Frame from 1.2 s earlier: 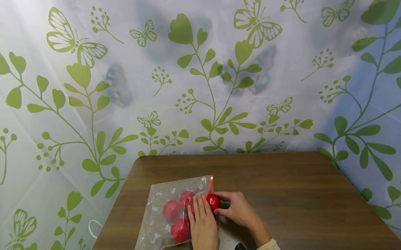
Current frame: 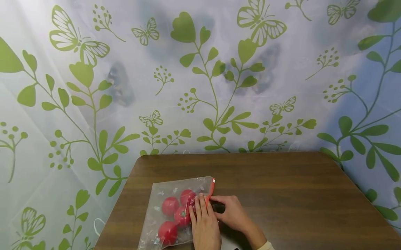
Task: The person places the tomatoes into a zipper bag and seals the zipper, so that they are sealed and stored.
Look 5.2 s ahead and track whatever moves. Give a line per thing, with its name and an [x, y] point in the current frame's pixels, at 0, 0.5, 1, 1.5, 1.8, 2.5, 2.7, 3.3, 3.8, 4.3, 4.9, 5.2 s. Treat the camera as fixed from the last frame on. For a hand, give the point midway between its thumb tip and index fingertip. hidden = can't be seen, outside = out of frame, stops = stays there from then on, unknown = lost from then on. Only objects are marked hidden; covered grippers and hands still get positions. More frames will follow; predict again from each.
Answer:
clear zipper bag with red seal, containing tomatoes: [179, 212] [178, 213] [181, 211] [184, 210] [184, 210] [189, 209] [189, 209] [190, 207] [192, 210] [201, 211] [206, 211] [207, 211]
red tomato: [198, 205] [194, 205] [200, 205] [200, 205] [200, 205] [200, 205] [200, 205] [201, 204] [203, 204] [210, 203] [214, 201] [213, 202]
left hand: [214, 213] [211, 211] [215, 210] [221, 200] [219, 195] [200, 169] [200, 168] [202, 174] [193, 175] [193, 173] stops
right hand: [211, 207] [208, 210] [222, 203] [233, 202] [238, 207] [227, 233] [223, 234] [210, 228] [218, 227] [235, 220] [241, 207] [251, 205]

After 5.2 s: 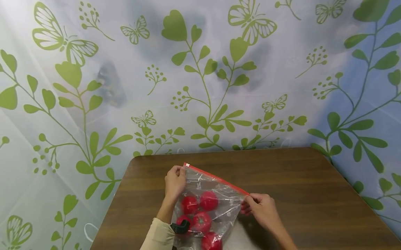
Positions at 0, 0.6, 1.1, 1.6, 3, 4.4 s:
red tomato: [209, 201] [214, 204] [214, 204] [214, 204] [214, 204] [219, 202]
left hand: [187, 170] [193, 169] [194, 171] [196, 172] [190, 170] [194, 174]
right hand: [245, 202] [223, 177] [196, 169] [200, 172] [244, 195] [251, 193]

